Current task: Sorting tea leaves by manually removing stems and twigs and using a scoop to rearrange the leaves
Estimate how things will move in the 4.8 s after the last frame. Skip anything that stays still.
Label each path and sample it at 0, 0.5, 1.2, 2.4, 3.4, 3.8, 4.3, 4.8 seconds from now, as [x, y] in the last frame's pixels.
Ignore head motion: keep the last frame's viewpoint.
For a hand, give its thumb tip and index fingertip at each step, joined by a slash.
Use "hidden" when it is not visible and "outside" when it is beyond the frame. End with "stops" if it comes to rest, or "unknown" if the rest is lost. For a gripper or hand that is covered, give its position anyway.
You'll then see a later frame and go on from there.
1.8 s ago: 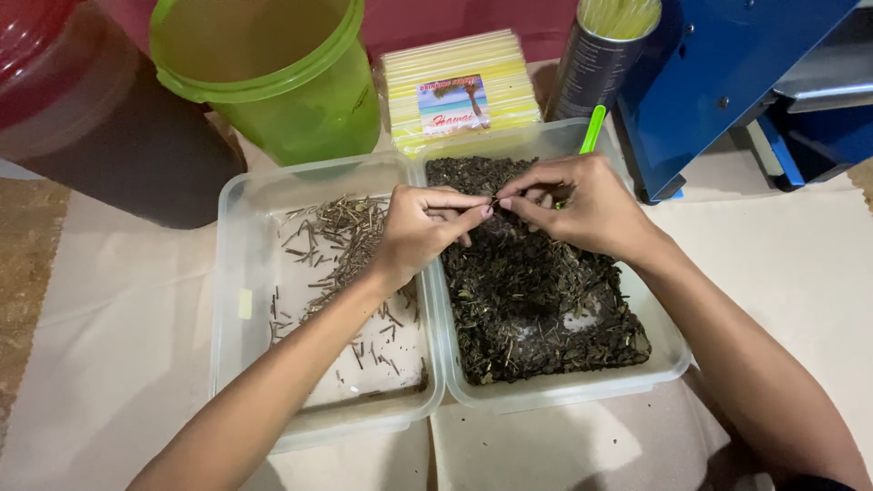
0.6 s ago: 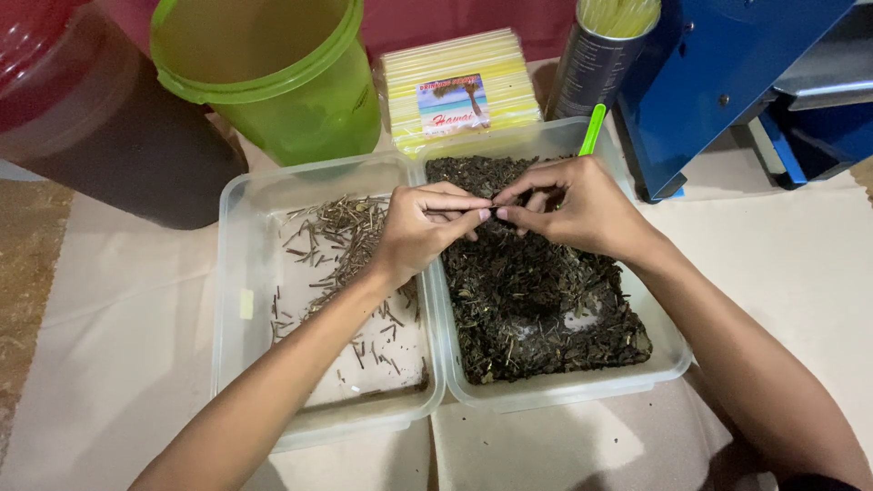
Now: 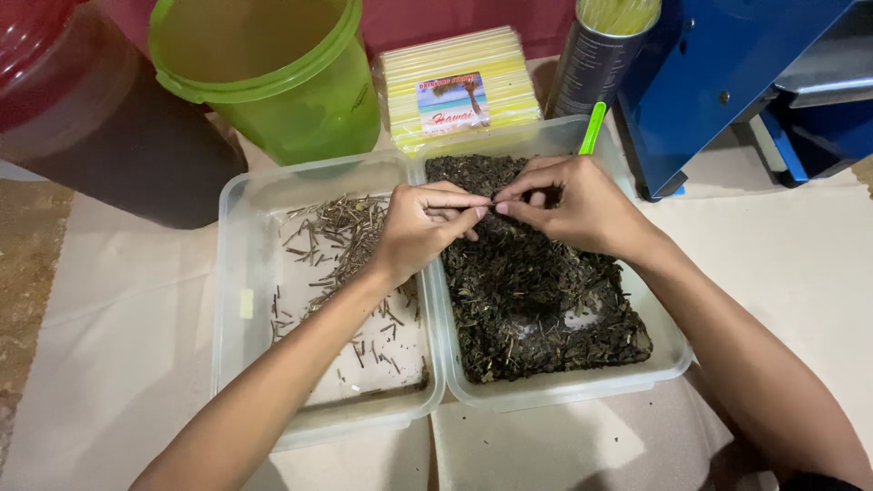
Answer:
green plastic scoop: [588, 147] [588, 147] [588, 147] [588, 147] [575, 189] [575, 185] [597, 212] [632, 286]
thin brown tea stem: [491, 205] [490, 205] [491, 201] [361, 227] hidden hidden hidden hidden
left hand: [481, 215]/[488, 198] [481, 215]/[487, 198] [481, 212]/[485, 199] [347, 239]/[356, 209] [513, 215]/[510, 176] [486, 179]/[500, 177] [492, 198]/[509, 175] [490, 200]/[506, 188]
right hand: [505, 210]/[498, 203] [500, 210]/[497, 203] [507, 207]/[504, 202] [390, 242]/[385, 230] [569, 167]/[599, 141] [567, 180]/[586, 140] [588, 200]/[602, 180] [648, 266]/[647, 262]

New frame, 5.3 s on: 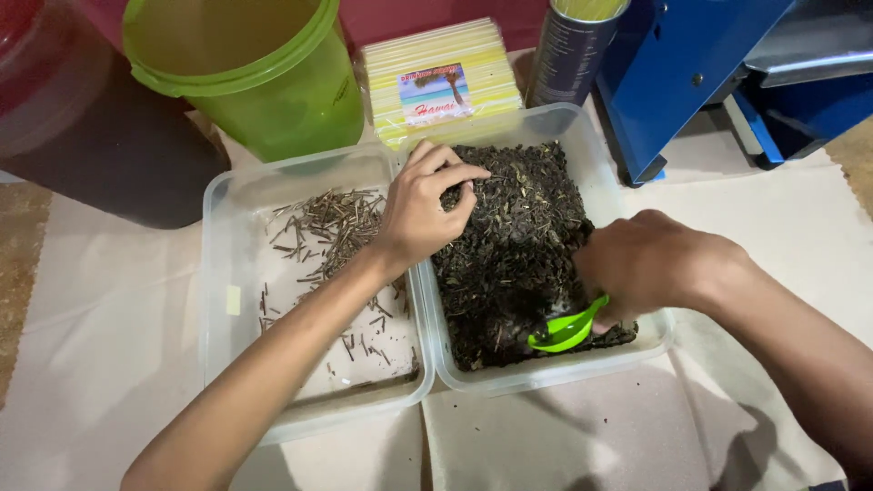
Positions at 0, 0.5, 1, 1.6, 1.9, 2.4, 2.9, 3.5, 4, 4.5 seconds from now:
green plastic scoop: [573, 327] [578, 280] [555, 223] [486, 148] [554, 139] [547, 221] [547, 175] [551, 161] [545, 206] [544, 190]
left hand: [473, 184]/[487, 173] [476, 184]/[491, 174] [479, 195]/[491, 184] [440, 145]/[459, 129] [455, 158]/[473, 151] [476, 179]/[494, 170] [465, 161]/[473, 138] [443, 166]/[474, 144] [449, 169]/[469, 148] [460, 172]/[476, 154]
right hand: [601, 334]/[610, 291] [620, 295]/[626, 288] [595, 243]/[602, 252] [537, 173]/[526, 166] [599, 160]/[596, 156] [557, 219]/[573, 213] [556, 183]/[549, 187] [597, 154]/[602, 159] [552, 165]/[553, 155] [493, 205]/[510, 198]

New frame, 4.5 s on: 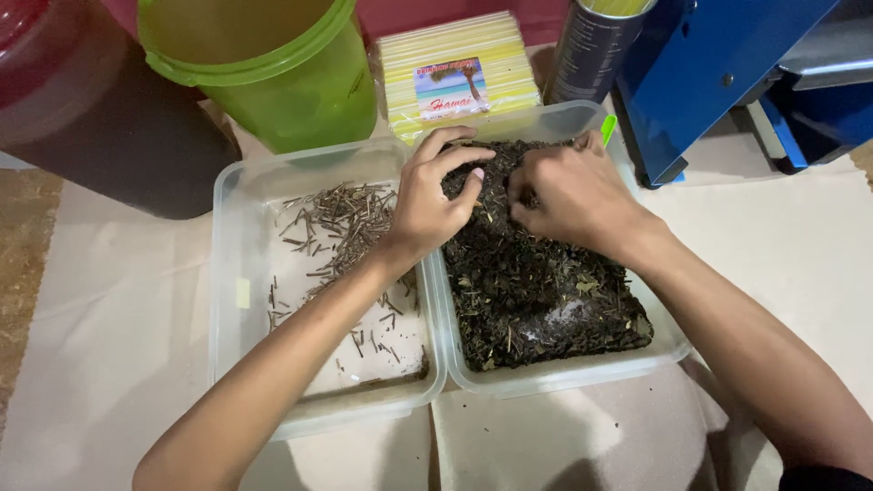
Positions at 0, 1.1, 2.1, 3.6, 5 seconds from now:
thin brown tea stem: hidden hidden hidden [502, 188] [378, 212]
left hand: [476, 171]/[494, 154] [492, 175]/[497, 171] [486, 175]/[495, 168] [497, 192]/[503, 145] [372, 218]/[378, 211]
right hand: [508, 205]/[526, 199] [541, 168]/[523, 154] [529, 170]/[520, 160] [508, 196]/[500, 188] [394, 212]/[380, 202]

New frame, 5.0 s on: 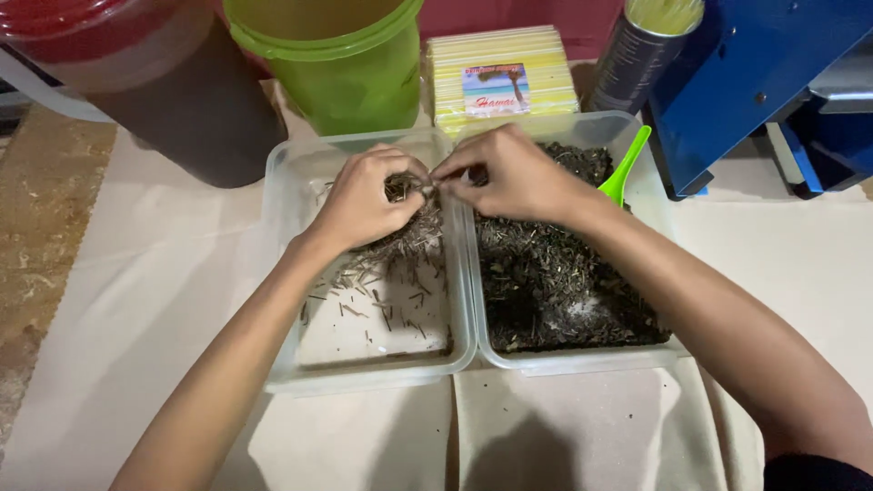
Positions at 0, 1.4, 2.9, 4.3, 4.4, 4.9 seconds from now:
left hand: [420, 193]/[427, 187] [483, 154]/[494, 150] [466, 144]/[477, 146] [506, 178]/[513, 170] stops
right hand: [446, 187]/[432, 177] [521, 182]/[518, 171] [568, 173]/[556, 160] [527, 174]/[521, 169] [524, 178]/[518, 173] [517, 178]/[511, 170]

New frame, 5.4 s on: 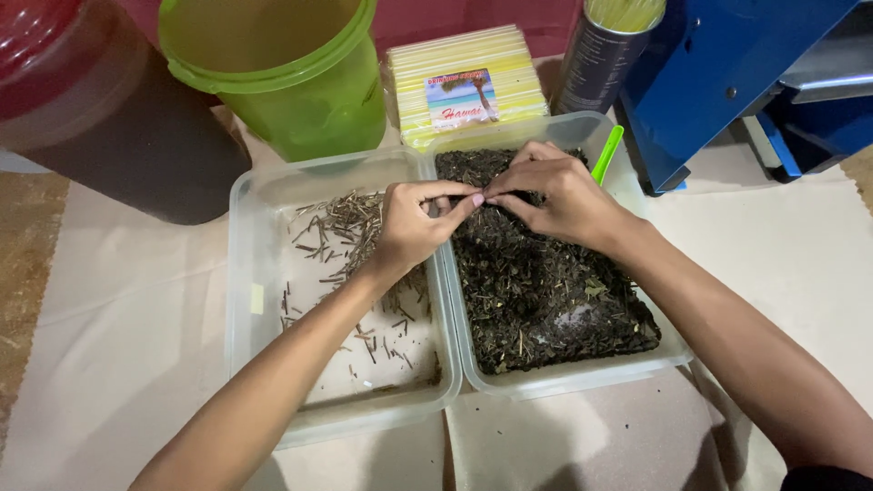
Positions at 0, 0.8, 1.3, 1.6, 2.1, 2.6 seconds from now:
thin brown tea stem: [483, 195] [470, 183] [466, 172] stops
left hand: [478, 200]/[481, 192] [467, 191]/[467, 183] [463, 179]/[465, 174] [458, 174]/[459, 167] stops
right hand: [493, 201]/[487, 198] [514, 199]/[508, 193] [497, 186]/[495, 177] [493, 186]/[491, 179] [487, 194]/[485, 189] [505, 174]/[506, 168]

